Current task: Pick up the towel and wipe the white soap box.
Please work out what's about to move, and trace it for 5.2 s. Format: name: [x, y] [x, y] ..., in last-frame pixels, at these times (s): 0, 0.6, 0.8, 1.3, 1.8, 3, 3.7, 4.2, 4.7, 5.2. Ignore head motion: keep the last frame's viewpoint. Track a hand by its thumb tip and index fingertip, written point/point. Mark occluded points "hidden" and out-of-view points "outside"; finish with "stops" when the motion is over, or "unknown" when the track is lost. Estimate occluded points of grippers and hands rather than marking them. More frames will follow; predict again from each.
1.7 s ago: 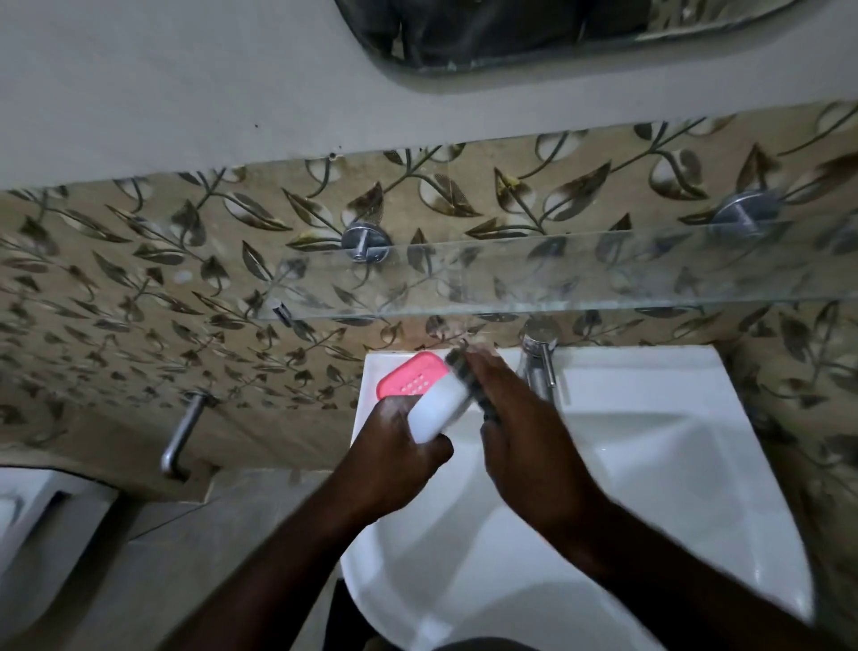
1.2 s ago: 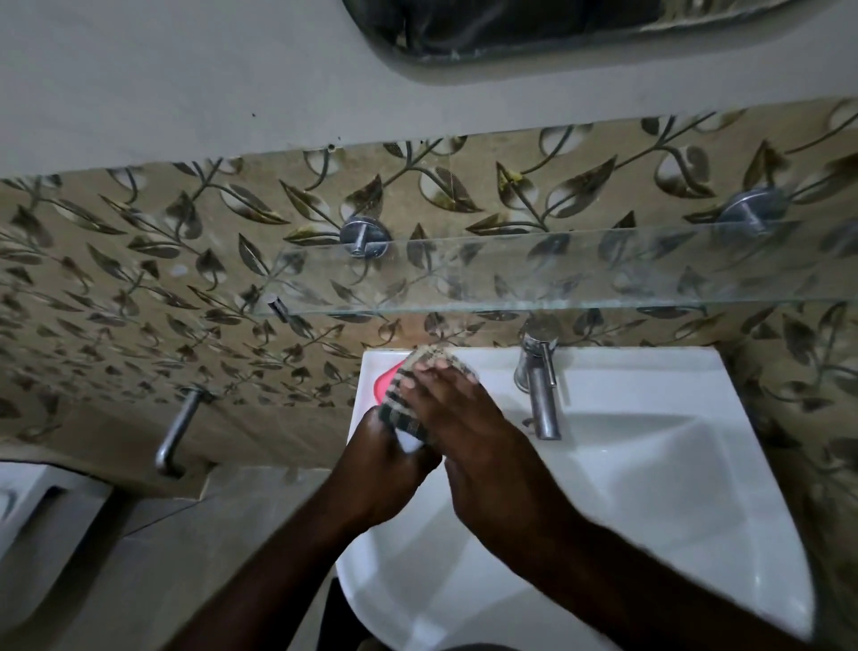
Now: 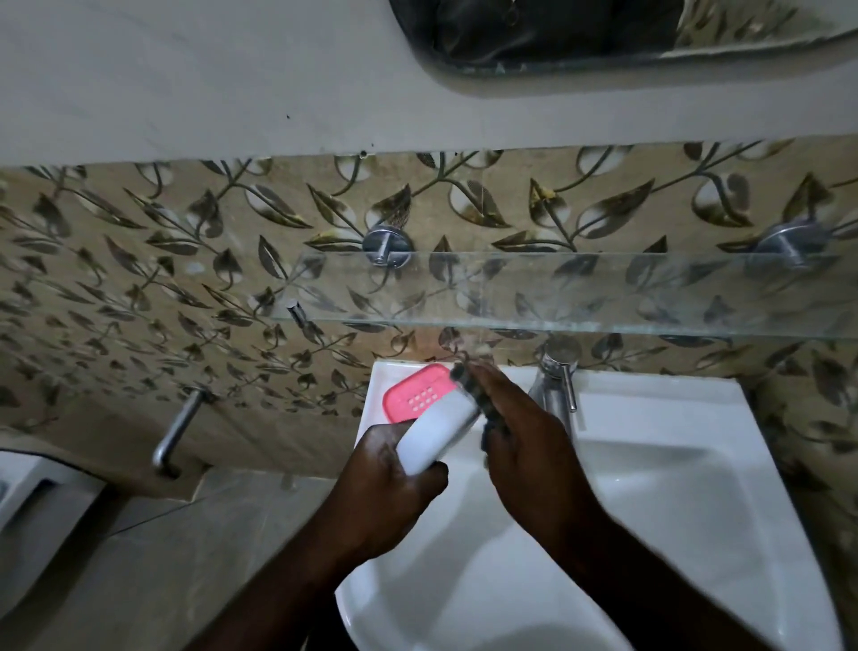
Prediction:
white soap box: [437, 431] [432, 417] [439, 430] [461, 453] [438, 457] [428, 437] [435, 428] [444, 403] [437, 411] [424, 379]
checkered towel: [477, 393] [485, 459] [495, 456] [492, 426] [458, 419] [497, 549] [540, 466] [413, 447] [380, 453] [348, 432]
left hand: [439, 469]/[440, 483] [448, 458]/[454, 419] [455, 471]/[459, 435] [474, 488]/[468, 481] [459, 466]/[462, 479] [465, 459]/[456, 421] [452, 443]/[439, 382] [390, 368]/[464, 400] [380, 370]/[447, 401] [358, 346]/[430, 383]
right hand: [503, 432]/[467, 368] [473, 404]/[462, 378] [477, 411]/[471, 384] [503, 429]/[467, 396] [501, 482]/[452, 417] [501, 512]/[461, 475] [549, 430]/[555, 408] [428, 506]/[402, 468] [385, 502]/[378, 465] [358, 487]/[334, 426]

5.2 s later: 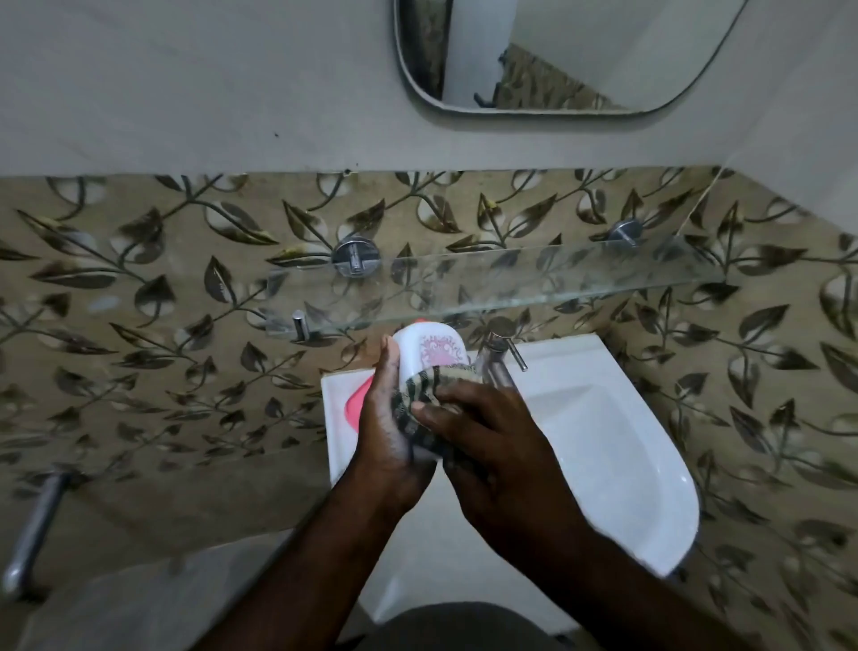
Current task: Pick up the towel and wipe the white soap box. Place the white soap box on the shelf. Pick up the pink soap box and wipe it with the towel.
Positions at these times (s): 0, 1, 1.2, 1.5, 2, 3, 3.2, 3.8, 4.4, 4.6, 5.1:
white soap box: [430, 362] [471, 336] [490, 321] [544, 247] [566, 256] [553, 260] stops
checkered towel: [428, 403] [511, 389] [569, 391] [583, 367] [574, 393] [469, 448] [473, 444] [476, 433] [499, 454] [500, 467] [529, 457]
pink slotted soap box: [358, 405] [358, 405] [358, 405] [358, 405] [358, 405] [358, 405] [358, 405] [379, 403] [416, 449] [407, 465] [405, 479]
left hand: [399, 336]/[466, 354] [448, 288]/[525, 310] [479, 263]/[521, 273] [600, 233]/[552, 218] [618, 245]/[572, 217] [435, 421]/[440, 443] [418, 421]/[404, 427] [399, 425]/[360, 370] [422, 387]/[417, 415] [421, 406]/[434, 425] [406, 435]/[462, 428]
right hand: [448, 444]/[416, 401] [542, 399]/[497, 393] [571, 374]/[559, 339] [603, 350]/[585, 340] [581, 368]/[558, 360] [470, 443]/[451, 436] [474, 437]/[460, 431] [483, 430]/[475, 419] [477, 423]/[470, 440] [477, 434]/[470, 452] [508, 432]/[505, 430]

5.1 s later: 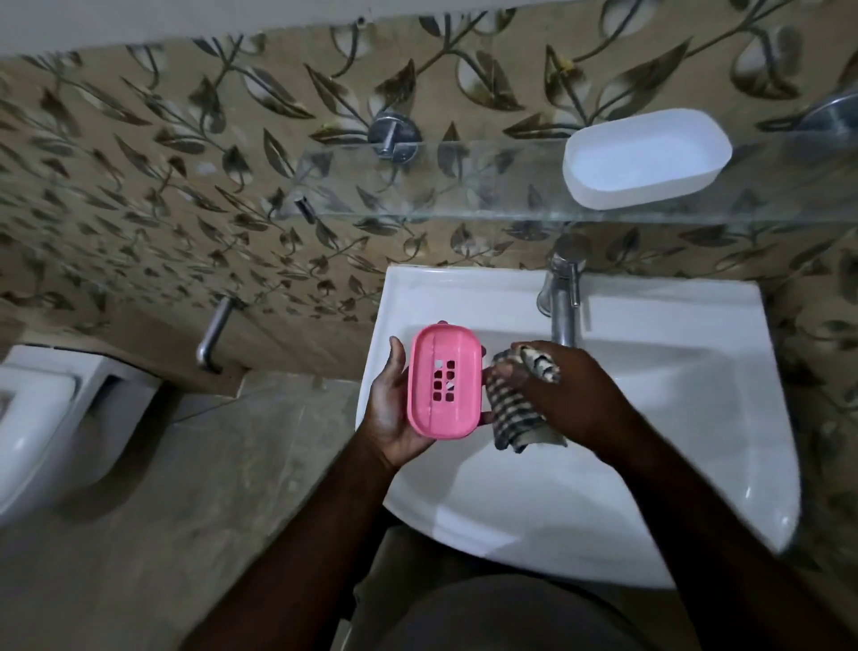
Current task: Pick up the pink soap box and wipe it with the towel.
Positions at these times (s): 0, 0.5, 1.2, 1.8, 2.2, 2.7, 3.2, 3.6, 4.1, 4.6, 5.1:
checkered towel: [517, 403] [473, 370] [417, 376] [457, 304] [454, 303] [432, 302] [418, 330] [429, 328] [439, 311] [429, 293] [429, 325]
pink slotted soap box: [444, 381] [450, 363] [458, 327] [470, 333] [464, 290] [461, 340] [447, 295] [458, 287] [465, 348] [459, 336] [456, 285]
left hand: [406, 340]/[475, 351] [420, 319]/[475, 322] [413, 299]/[448, 287] [429, 288]/[465, 295] [428, 287]/[453, 297] [414, 289]/[456, 291] [407, 278]/[457, 300] [421, 277]/[469, 303] [425, 287]/[469, 303] [416, 273]/[456, 286] [412, 275]/[460, 293]
right hand: [503, 369]/[504, 366] [469, 366]/[467, 335] [406, 374]/[409, 350] [446, 282]/[449, 277] [433, 282]/[440, 274] [416, 285]/[430, 272] [401, 324]/[414, 302] [412, 324]/[418, 307] [418, 300]/[422, 285] [410, 282]/[419, 265] [410, 313]/[419, 297]

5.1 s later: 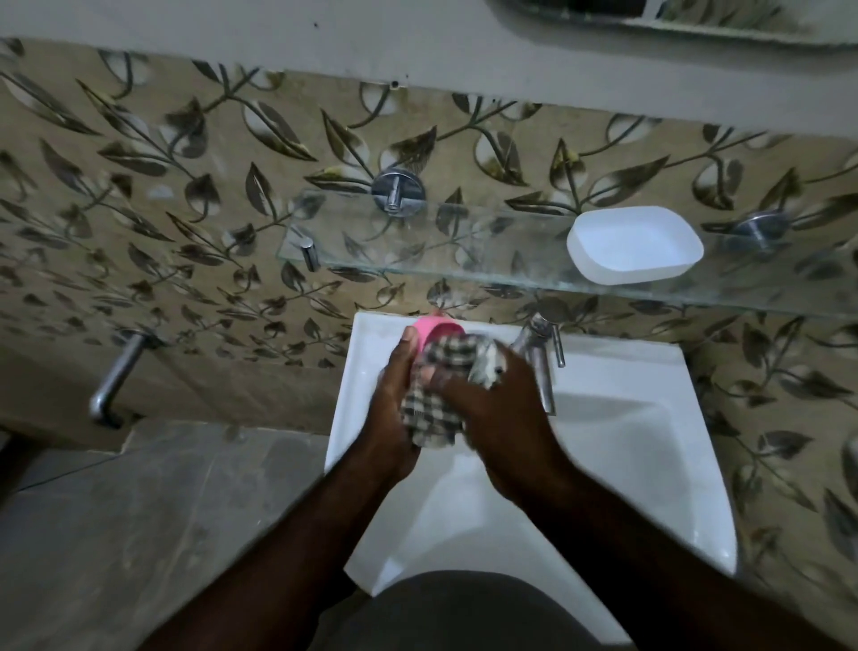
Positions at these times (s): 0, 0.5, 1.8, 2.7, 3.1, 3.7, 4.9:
checkered towel: [446, 387] [445, 427] [432, 420] [431, 425] [433, 422] [435, 426] [421, 408]
pink slotted soap box: [437, 337] [433, 358] [426, 347] [421, 345] [426, 343] [410, 354] [429, 357]
left hand: [425, 332]/[466, 351] [419, 328]/[462, 351] [405, 309]/[444, 326] [389, 306]/[430, 320] [396, 294]/[439, 322] [392, 297]/[429, 324] [406, 324]/[447, 315]
right hand: [427, 374]/[434, 357] [417, 420]/[422, 403] [408, 430]/[413, 407] [410, 436]/[416, 415] [408, 430]/[411, 400] [418, 419]/[419, 395] [396, 427]/[404, 391]

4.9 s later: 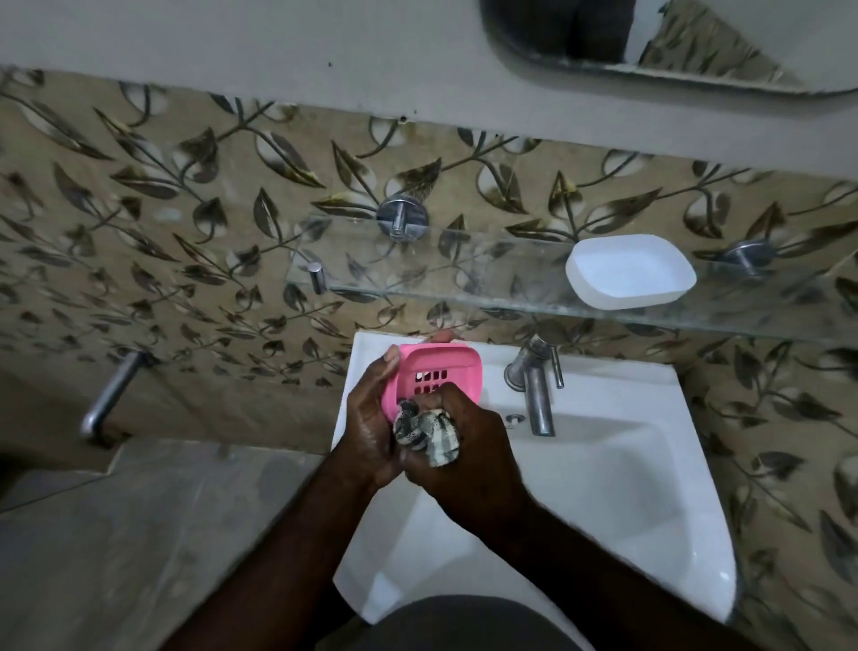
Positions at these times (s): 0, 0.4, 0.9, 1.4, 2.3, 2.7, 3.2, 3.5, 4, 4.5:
checkered towel: [426, 431] [424, 401] [425, 404] [444, 397] [437, 455] [453, 449] [430, 445] [464, 453] stops
pink slotted soap box: [433, 380] [416, 360] [417, 346] [419, 363] [421, 390] [420, 394] [412, 382] [422, 393] [421, 386] [420, 394]
left hand: [412, 348]/[450, 337] [379, 337]/[450, 334] [402, 339]/[422, 319] [411, 341]/[432, 339] [377, 363]/[437, 346] [368, 359]/[426, 351] [379, 351]/[428, 343] [411, 364]/[448, 357] [416, 365]/[449, 350] [401, 360]/[438, 350]
right hand: [401, 450]/[410, 414] [397, 393]/[406, 352] [404, 391]/[408, 371] [419, 389]/[421, 376] [413, 468]/[415, 412] [432, 446]/[435, 425] [407, 451]/[417, 420] [446, 449]/[449, 431] [439, 445]/[443, 430] [450, 445]/[451, 425]

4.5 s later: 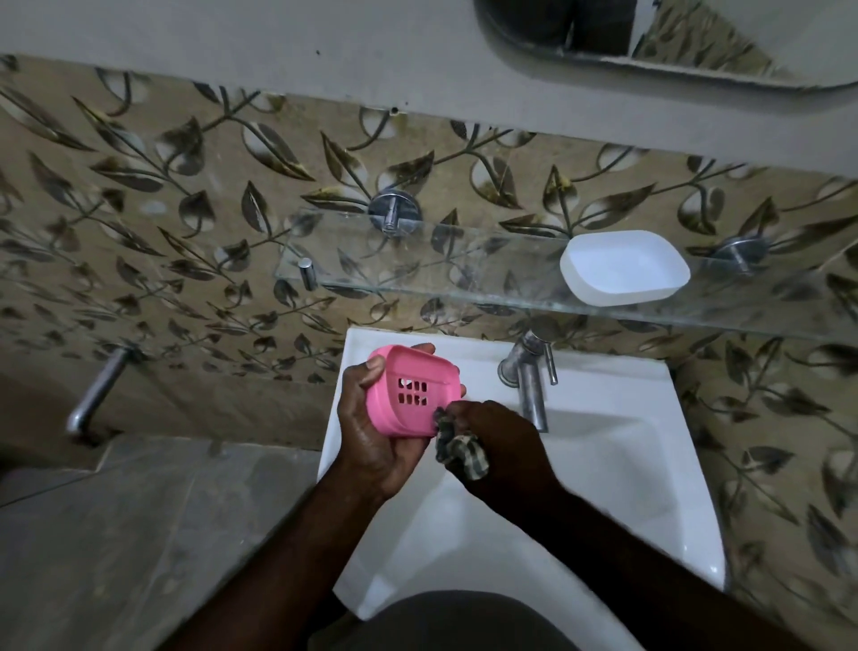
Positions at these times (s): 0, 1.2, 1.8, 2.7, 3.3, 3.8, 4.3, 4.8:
checkered towel: [459, 446] [431, 447] [437, 457] [424, 461] [438, 410] [426, 454] [441, 437] [464, 400]
pink slotted soap box: [413, 392] [420, 389] [421, 396] [419, 409] [432, 405] [418, 402] [432, 408] [437, 415]
left hand: [394, 357]/[432, 347] [413, 366]/[444, 352] [393, 364]/[450, 389] [385, 366]/[440, 388] [393, 359]/[456, 390] [389, 355]/[442, 381] [403, 364]/[450, 377] [402, 362]/[455, 370]
right hand: [444, 443]/[445, 422] [402, 463]/[405, 427] [423, 475]/[424, 449] [447, 482]/[416, 459] [433, 433]/[424, 415] [443, 468]/[417, 460] [443, 464]/[436, 447] [459, 398]/[458, 399]

